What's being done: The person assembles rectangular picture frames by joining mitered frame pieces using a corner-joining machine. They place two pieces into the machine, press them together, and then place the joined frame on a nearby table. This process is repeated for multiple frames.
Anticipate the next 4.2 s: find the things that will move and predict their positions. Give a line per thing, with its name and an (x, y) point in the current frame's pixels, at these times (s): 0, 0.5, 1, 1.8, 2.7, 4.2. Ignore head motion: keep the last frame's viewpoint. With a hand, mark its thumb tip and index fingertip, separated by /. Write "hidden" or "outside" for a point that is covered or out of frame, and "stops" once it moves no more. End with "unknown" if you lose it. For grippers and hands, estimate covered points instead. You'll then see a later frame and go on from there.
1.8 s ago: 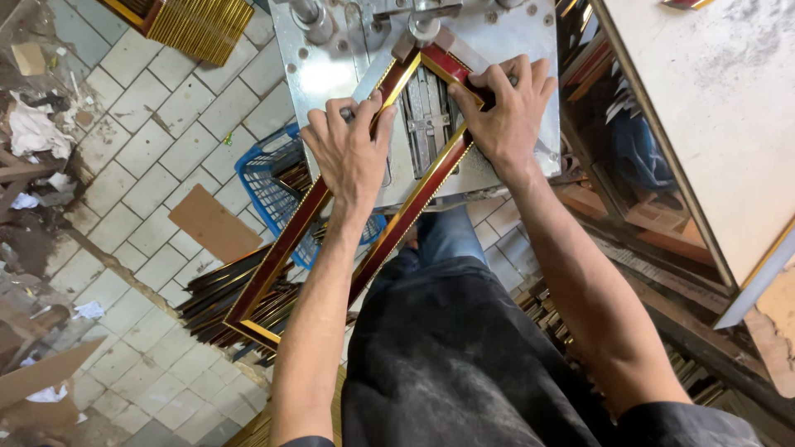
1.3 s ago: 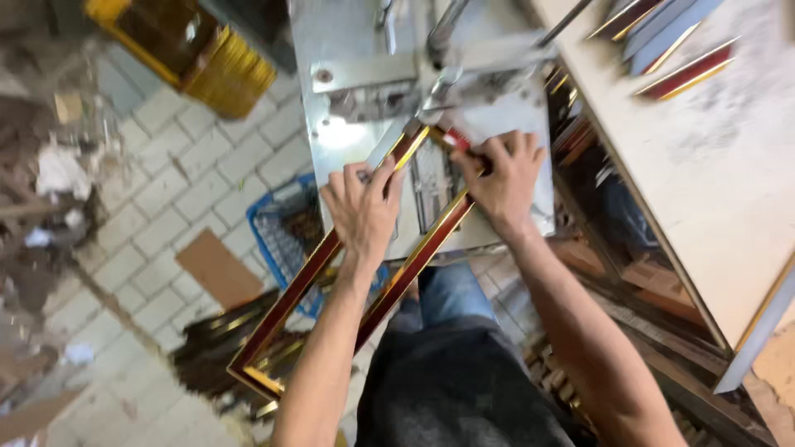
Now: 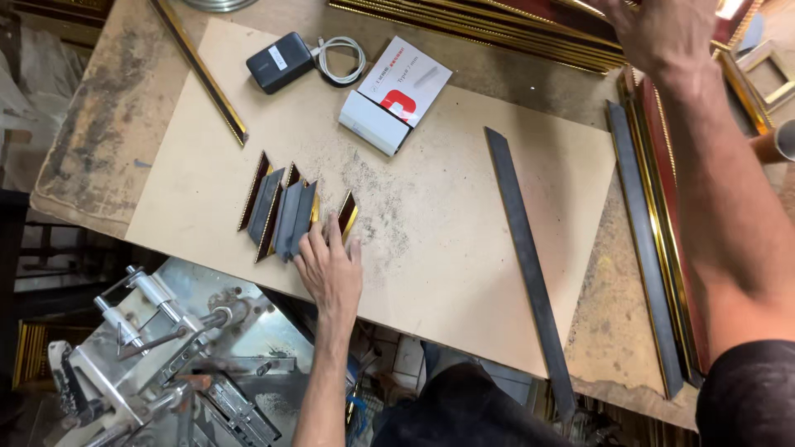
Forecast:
long red and gold molding with gray back: (528, 267) (528, 267) (453, 319) (338, 400) (331, 379) (587, 303)
short red and gold molding with gray back: (347, 217) (365, 294) (373, 394) (216, 400) (220, 393) (402, 143)
left hand: (356, 244)/(334, 222) (370, 312)/(365, 299) (377, 413)/(370, 400) (242, 415)/(224, 406) (241, 409)/(218, 406) (336, 249)/(326, 231)

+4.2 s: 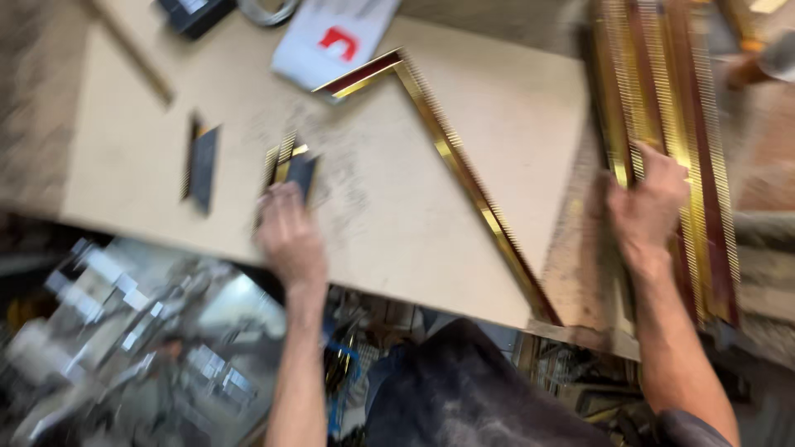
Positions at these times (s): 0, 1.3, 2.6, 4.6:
long red and gold molding with gray back: (475, 189) (475, 189) (475, 189) (347, 289)
long red and gold molding with gray back: (617, 186) (309, 323) (304, 316) outside
short red and gold molding with gray back: (288, 186) (196, 347) (218, 375) outside
left hand: (299, 203)/(285, 185) (218, 367)/(197, 365) (242, 392)/(234, 396) outside/(294, 443)
right hand: (613, 178)/(637, 148) (261, 329)/(247, 319) (371, 322)/(351, 295) (272, 294)/(266, 280)

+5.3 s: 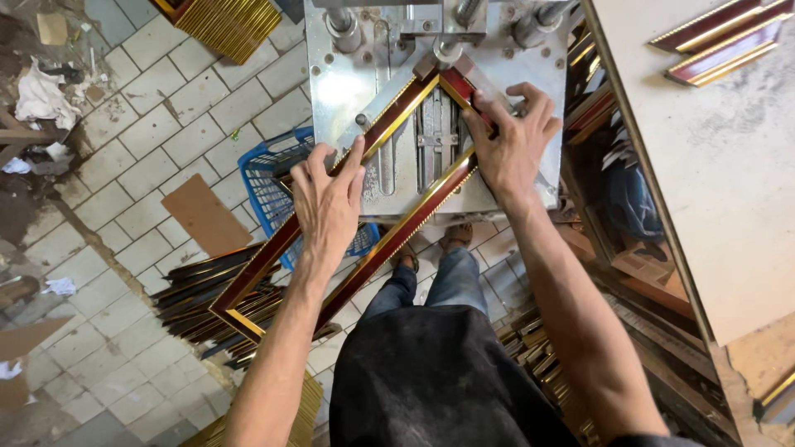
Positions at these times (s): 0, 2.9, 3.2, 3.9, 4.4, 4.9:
long red and gold molding with gray back: (397, 238) hidden (264, 206) (326, 196) (325, 194) (320, 200)
short red and gold molding with gray back: (462, 96) hidden (147, 324) (247, 319) (245, 320) (246, 327)
long red and gold molding with gray back: (323, 192) hidden (326, 259) (400, 239) (404, 228) (393, 234)
short red and gold molding with gray back: (242, 325) hidden (454, 138) (465, 103) (466, 99) (473, 107)
left hand: (361, 174)/(360, 144) outside (440, 87)/(429, 107) (401, 138)/(394, 115) (403, 131)/(389, 117) (379, 163)/(349, 125)
right hand: (467, 119)/(482, 103) (472, 125)/(489, 89) (476, 159)/(487, 103) (464, 121)/(480, 109) (460, 115)/(489, 117) (466, 118)/(493, 90)

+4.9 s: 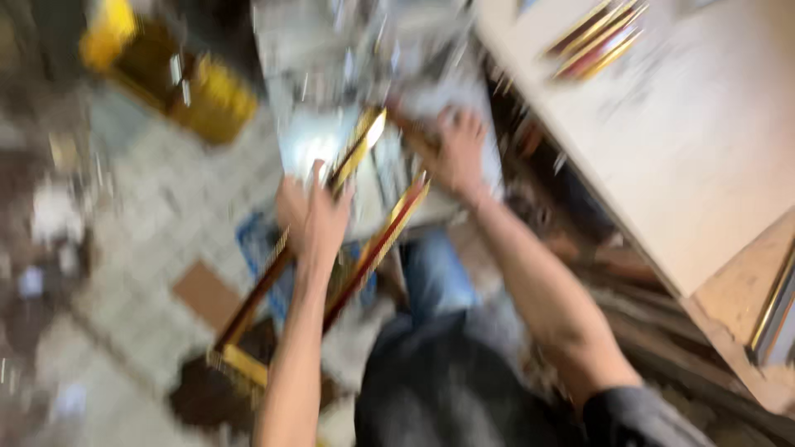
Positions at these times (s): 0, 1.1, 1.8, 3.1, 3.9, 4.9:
long red and gold molding with gray back: hidden hidden hidden hidden outside (528, 215)
short red and gold molding with gray back: hidden hidden hidden (487, 242) (458, 304) (346, 171)
short gray-backed mitered molding: hidden (478, 29) (489, 28) hidden (587, 38) (587, 38)
left hand: (346, 197)/(312, 168) (427, 175)/(414, 161) (436, 164)/(427, 154) (477, 256)/(466, 247) (452, 317)/(444, 304) (348, 197)/(341, 192)
right hand: (415, 146)/(430, 118) outside (516, 1)/outside (583, 206)/(582, 197) outside (529, 225)/(516, 207)

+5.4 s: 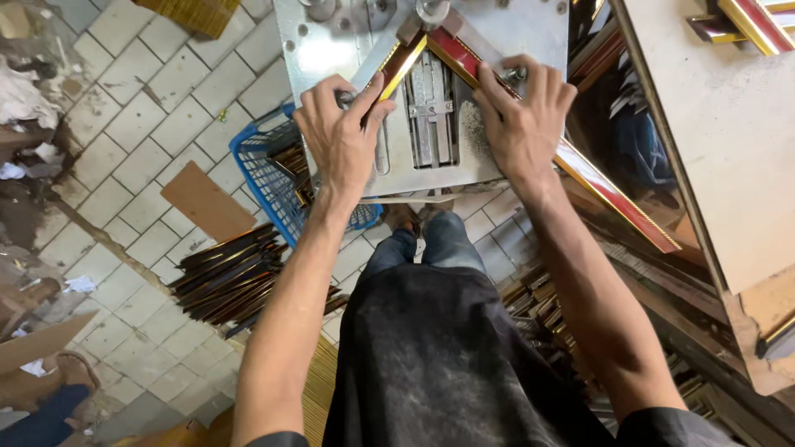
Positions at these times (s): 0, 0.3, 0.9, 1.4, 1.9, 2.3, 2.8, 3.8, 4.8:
long red and gold molding with gray back: (555, 143) (556, 143) (560, 149) (554, 192) outside stops
short red and gold molding with gray back: (395, 68) (396, 66) (397, 67) (417, 125) outside outside hidden hidden hidden
long red and gold molding with gray back: hidden hidden hidden outside outside outside (755, 213) (553, 140) (558, 138)
short red and gold molding with gray back: (754, 22) (754, 22) (754, 22) (754, 22) (759, 32) (742, 74) (381, 172) (401, 54) (412, 63)
left hand: (393, 106)/(381, 73) (395, 112)/(383, 83) (388, 106)/(378, 82) (366, 160)/(359, 146) (635, 41)/outside (631, 81)/(613, 62) (364, 180)/(363, 156) (394, 102)/(382, 76) (391, 94)/(381, 64)
right hand: (485, 102)/(490, 78) (479, 97)/(483, 71) (473, 88)/(480, 73) (585, 236)/(585, 207) outside outside (780, 238)/outside (469, 87)/(475, 63) (570, 177)/(590, 146)

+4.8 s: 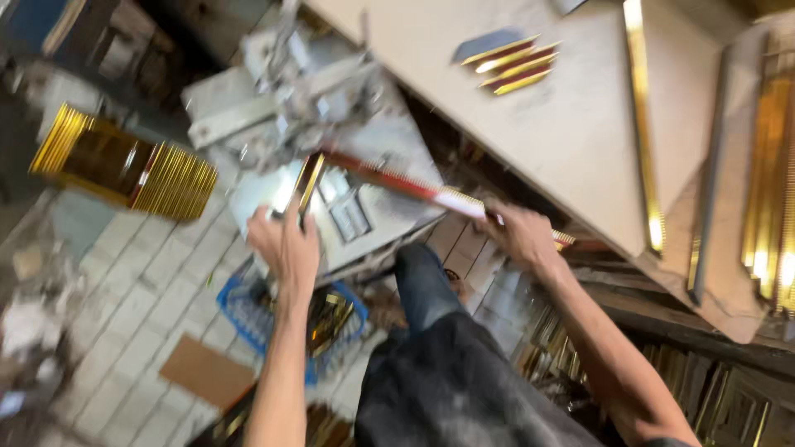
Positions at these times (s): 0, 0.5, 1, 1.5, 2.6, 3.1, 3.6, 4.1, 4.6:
long red and gold molding with gray back: (645, 124) (652, 97) (673, 91) (364, 292) (347, 274) (354, 277) (355, 288) (322, 318) (1, 365)
short red and gold molding with gray back: hidden hidden hidden (370, 172) (360, 175) (369, 152) (378, 146) (359, 172) (317, 277)
long red and gold molding with gray back: (447, 199) (415, 274) (507, 233) (342, 385) (273, 283) (295, 261) (288, 258) (260, 277) outside
short red and gold molding with gray back: (307, 184) (345, 355) (378, 293) outside (220, 397) (253, 430) (250, 423) (190, 444) (160, 415)
left hand: (314, 212)/(300, 195) (417, 273)/(417, 255) (472, 234)/(465, 214) (344, 367)/(333, 377) (326, 219)/(310, 196) (331, 198)/(317, 181) (290, 274)/(263, 265) outside/(258, 442) (31, 295)/(61, 291)
right hand: (475, 224)/(477, 197) (587, 182)/(628, 151) (570, 169)/(565, 162) (391, 195)/(409, 157) (368, 190)/(378, 180) (371, 170)/(384, 163) (387, 170)/(380, 143) (382, 181)/(379, 151) (372, 188)/(371, 156)

